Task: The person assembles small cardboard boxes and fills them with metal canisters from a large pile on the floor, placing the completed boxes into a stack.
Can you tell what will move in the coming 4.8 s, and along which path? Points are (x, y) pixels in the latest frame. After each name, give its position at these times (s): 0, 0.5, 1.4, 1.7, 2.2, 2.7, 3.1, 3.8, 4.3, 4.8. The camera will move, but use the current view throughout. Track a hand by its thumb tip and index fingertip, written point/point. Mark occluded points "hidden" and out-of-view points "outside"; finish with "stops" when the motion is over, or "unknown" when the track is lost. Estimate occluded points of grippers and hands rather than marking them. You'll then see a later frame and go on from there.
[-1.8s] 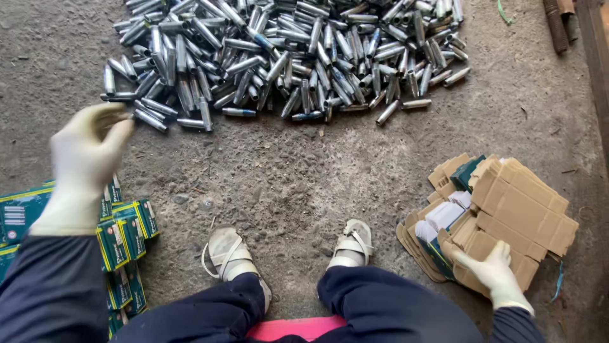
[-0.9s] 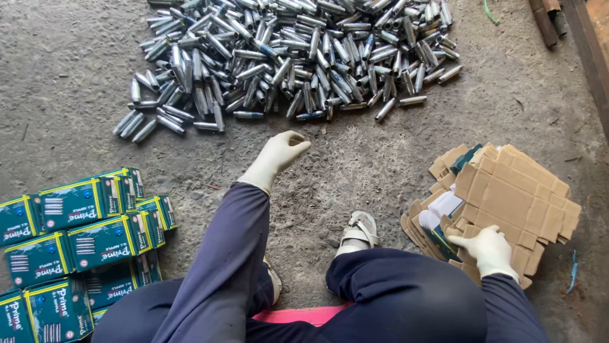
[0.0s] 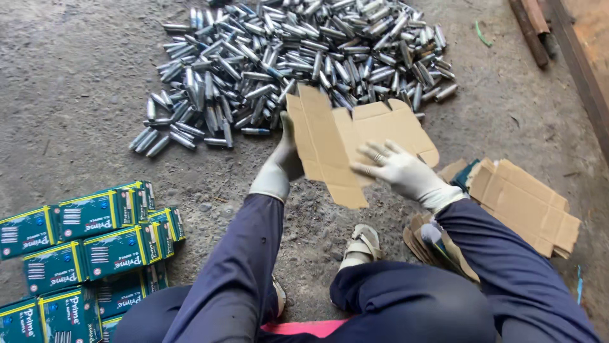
small green and brown cardboard box: (354, 145) (326, 132) (317, 138) (306, 129) (308, 114) (299, 124) (302, 117) (333, 130) stops
left hand: (279, 107)/(322, 112) (295, 127)/(300, 130) (297, 150)/(297, 153) (299, 135)/(303, 138) (285, 128)/(304, 122) (283, 150)/(288, 142) (310, 148)/(305, 132) (344, 160)/(328, 124) (334, 130)/(315, 96) (328, 130)/(323, 96)
right hand: (377, 169)/(356, 161) (340, 160)/(321, 156) (339, 154)/(330, 126) (354, 125)/(354, 120) (326, 154)/(326, 155) (317, 161)/(329, 162) (339, 139)/(343, 142) (324, 172)/(323, 171) (326, 171)/(324, 171) (322, 164)/(322, 167)

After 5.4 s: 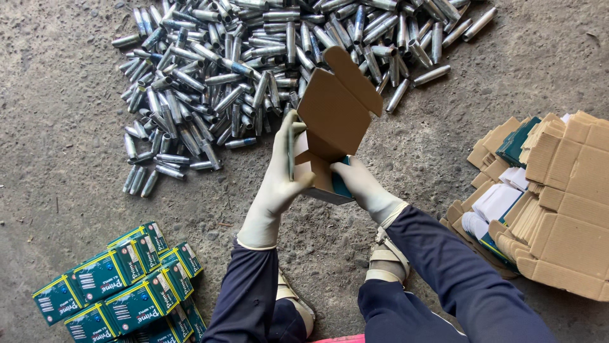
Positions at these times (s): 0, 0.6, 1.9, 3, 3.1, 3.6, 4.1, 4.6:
small green and brown cardboard box: (331, 135) (324, 128) (310, 148) (329, 148) (335, 146) (332, 153) (333, 160) (333, 158)
left hand: (312, 184)/(296, 112) (310, 163)/(292, 128) (289, 173)/(287, 167) (322, 200)/(303, 150) (324, 198)/(307, 155) (317, 189)/(305, 167) (317, 191)/(305, 173) (319, 187)/(307, 174)
right hand: (324, 165)/(329, 162) (338, 155)/(348, 148) (342, 174)/(349, 156) (353, 178)/(359, 147) (354, 171)/(362, 151) (347, 171)/(364, 152) (346, 173)/(337, 141) (345, 170)/(338, 139)

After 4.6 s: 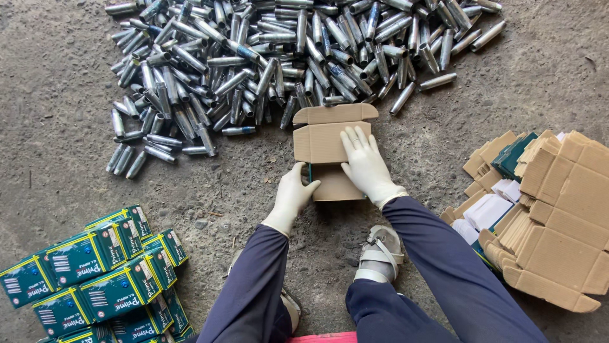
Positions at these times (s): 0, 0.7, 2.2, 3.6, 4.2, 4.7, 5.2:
handful of silver metal canisters: hidden hidden (228, 134) (307, 172) (299, 176) (300, 173) (324, 188)
left hand: (318, 182)/(307, 168) (261, 130)/(244, 133) (250, 134)/(238, 133) (319, 183)/(313, 182) (315, 185)/(308, 185) (315, 186)/(308, 185) (327, 208)/(327, 202)
right hand: (346, 168)/(342, 136) (346, 149)/(350, 126) (336, 152)/(334, 140) (312, 175)/(314, 168) (330, 180)/(338, 172) (329, 176)/(334, 174) (329, 175)/(326, 169)

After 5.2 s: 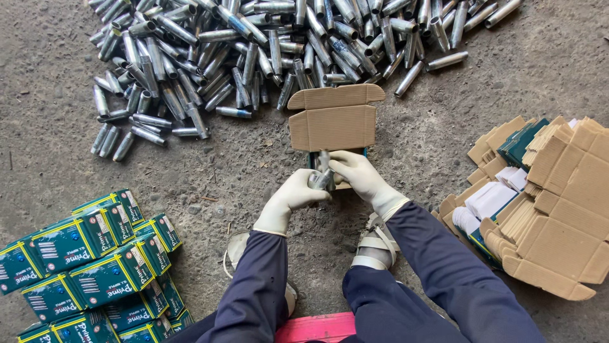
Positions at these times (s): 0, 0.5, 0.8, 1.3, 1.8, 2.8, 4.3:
handful of silver metal canisters: (322, 175) (304, 172) (306, 171) (314, 169) (321, 168) (338, 169) (333, 163)
left hand: (325, 196)/(324, 189) (317, 175)/(312, 173) (320, 176)/(316, 176) (324, 172)/(323, 170) (308, 168)/(310, 164) (320, 159)/(322, 158) (261, 95)/(233, 79)
right hand: (327, 161)/(324, 155) (335, 165)/(343, 164) (337, 166)/(342, 163) (317, 165)/(323, 160) (345, 168)/(354, 165) (337, 172)/(349, 170) (334, 179)/(333, 171)

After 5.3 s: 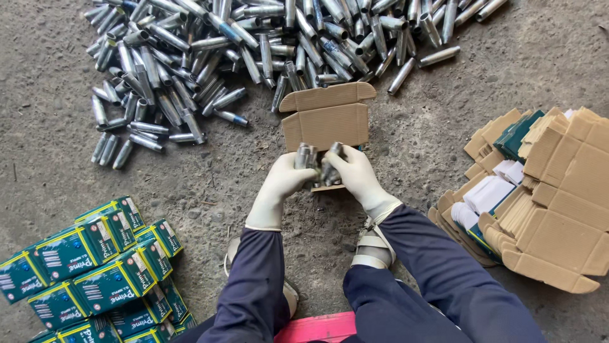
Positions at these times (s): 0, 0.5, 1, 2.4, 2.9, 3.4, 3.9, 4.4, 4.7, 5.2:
handful of silver metal canisters: (316, 160) (293, 168) (306, 163) (296, 164) (317, 169) (323, 168) (328, 168) stops
left hand: (317, 175)/(313, 171) (305, 178)/(301, 177) (322, 174)/(314, 170) (304, 176)/(306, 168) (321, 180)/(322, 174) (321, 179)/(327, 160) (281, 141)/(277, 137) (286, 46)/(242, 63) (290, 38)/(246, 61) (277, 63)/(238, 67)
right hand: (325, 151)/(325, 153) (321, 171)/(330, 171) (313, 164)/(316, 163) (320, 165)/(327, 163) (332, 163)/(339, 164) (324, 167)/(332, 161) (337, 171)/(347, 168) (337, 165)/(341, 158) (342, 164)/(342, 158) (347, 163)/(345, 158)

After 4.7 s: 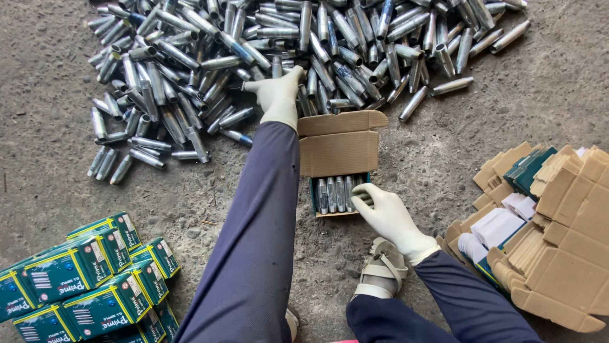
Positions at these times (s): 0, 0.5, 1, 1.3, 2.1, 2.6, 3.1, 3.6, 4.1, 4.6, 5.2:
handful of silver metal canisters: (276, 76) (267, 81) (287, 126) (354, 179) (312, 178) (313, 183) (326, 188) (309, 187) (311, 191) (298, 190) (245, 185)
left hand: (304, 66)/(257, 85) (289, 88)/(248, 90) (310, 140)/(297, 124) (365, 196)/(359, 181) (329, 192)/(320, 186) (330, 196)/(322, 190) (345, 199)/(336, 193) (328, 197)/(314, 189) (327, 201)/(311, 195) (317, 201)/(302, 196) (298, 181)/(276, 165)
right hand: (354, 198)/(353, 191) (359, 198)/(356, 191) (354, 186)/(350, 173) (359, 186)/(358, 177) (355, 198)/(362, 193) (356, 195)/(359, 186) (369, 192)/(373, 185) (340, 201)/(348, 190) (337, 201)/(347, 200) stops

